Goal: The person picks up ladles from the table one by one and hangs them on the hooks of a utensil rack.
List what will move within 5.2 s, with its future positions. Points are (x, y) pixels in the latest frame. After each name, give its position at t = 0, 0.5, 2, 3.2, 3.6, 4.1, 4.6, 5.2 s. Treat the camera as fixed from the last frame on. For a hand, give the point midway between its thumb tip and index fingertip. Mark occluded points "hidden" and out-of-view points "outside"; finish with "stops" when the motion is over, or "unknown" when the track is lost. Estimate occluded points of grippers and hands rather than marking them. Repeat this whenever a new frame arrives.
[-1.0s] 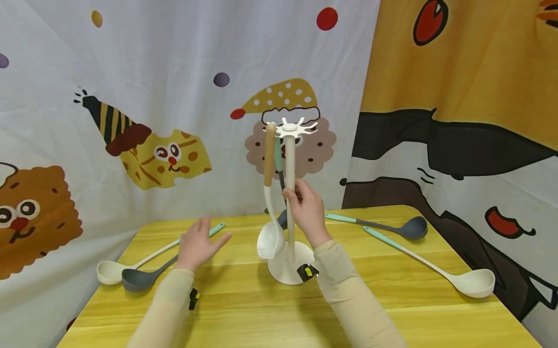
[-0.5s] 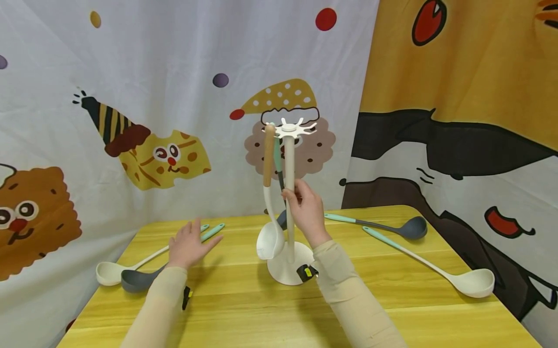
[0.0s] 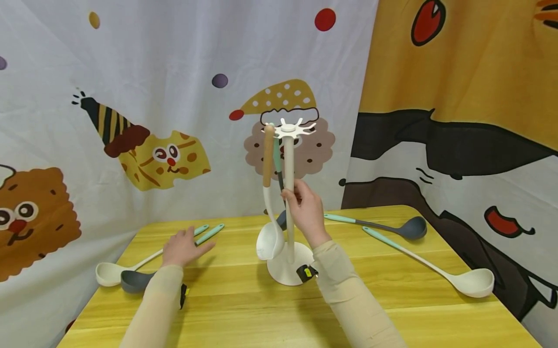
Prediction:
dark gray ladle with mint handle: (157, 273) (157, 273) (183, 253) (185, 255) (189, 250) (194, 248) (200, 244) (208, 233)
left hand: (204, 237) (197, 246) (187, 256) (190, 256) (196, 252) (202, 249) (208, 243) (214, 233)

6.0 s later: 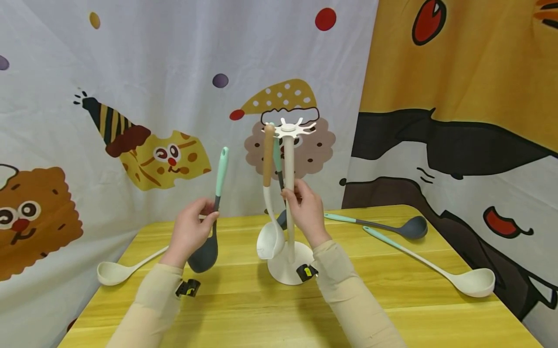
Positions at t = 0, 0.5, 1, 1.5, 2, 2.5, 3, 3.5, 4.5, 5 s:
dark gray ladle with mint handle: (215, 212) (222, 205) (235, 202) (252, 201) (256, 203) (259, 206) (265, 211) (263, 204) stops
left hand: (218, 212) (226, 209) (240, 207) (258, 206) (262, 208) (266, 211) (272, 214) (257, 215) (211, 228) (199, 233)

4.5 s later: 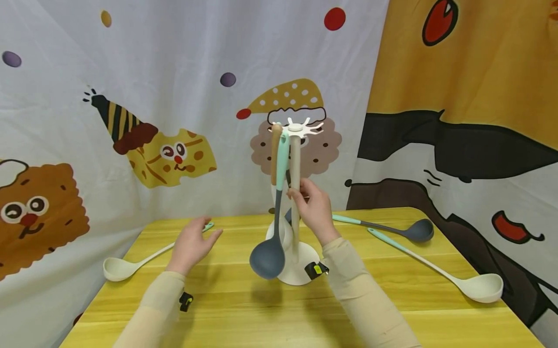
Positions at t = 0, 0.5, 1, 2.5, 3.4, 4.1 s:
left hand: (216, 226) (204, 232) (197, 238) (180, 242) (175, 244) (175, 247)

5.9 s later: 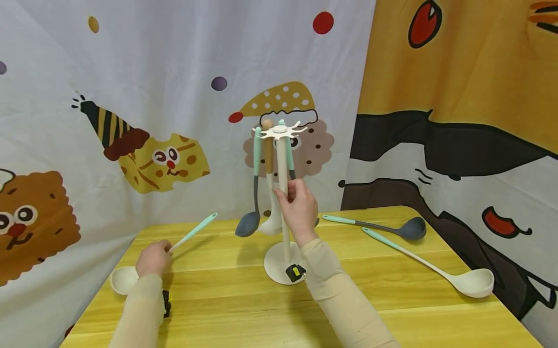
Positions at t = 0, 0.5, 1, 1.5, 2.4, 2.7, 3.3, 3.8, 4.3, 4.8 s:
white ladle with mint handle: (167, 252) (175, 248) (180, 243) (185, 239) (194, 227) (201, 217) (207, 209) (217, 204) (231, 201) (241, 201)
left hand: (171, 253) (180, 249) (183, 245) (189, 240) (196, 229) (203, 223) (211, 215) (221, 212) (236, 210) (247, 209)

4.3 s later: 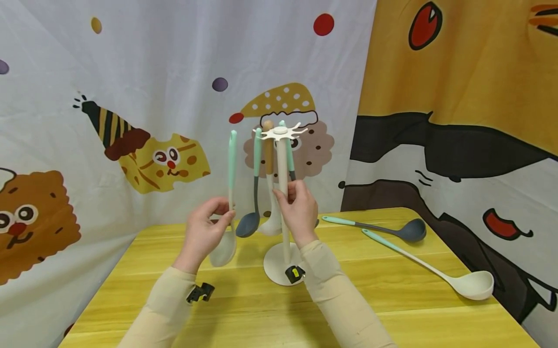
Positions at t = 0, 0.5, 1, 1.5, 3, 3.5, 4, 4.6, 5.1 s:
white ladle with mint handle: (231, 201) (241, 201) (248, 202) (253, 202) (272, 198) stops
left hand: (235, 211) (247, 209) (254, 210) (258, 212) (247, 174) (249, 149) (253, 132) (260, 130) (261, 131)

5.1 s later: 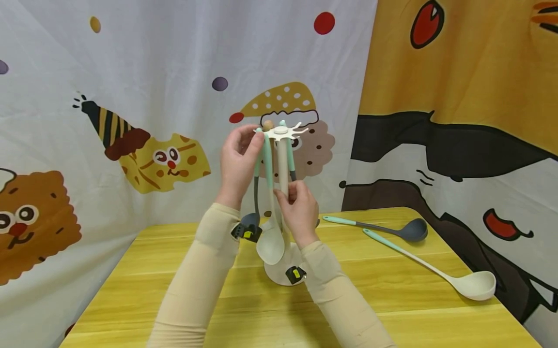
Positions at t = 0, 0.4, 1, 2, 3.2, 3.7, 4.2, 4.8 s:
right hand: (282, 191) (282, 192) (283, 193) (305, 208) (344, 234) unknown

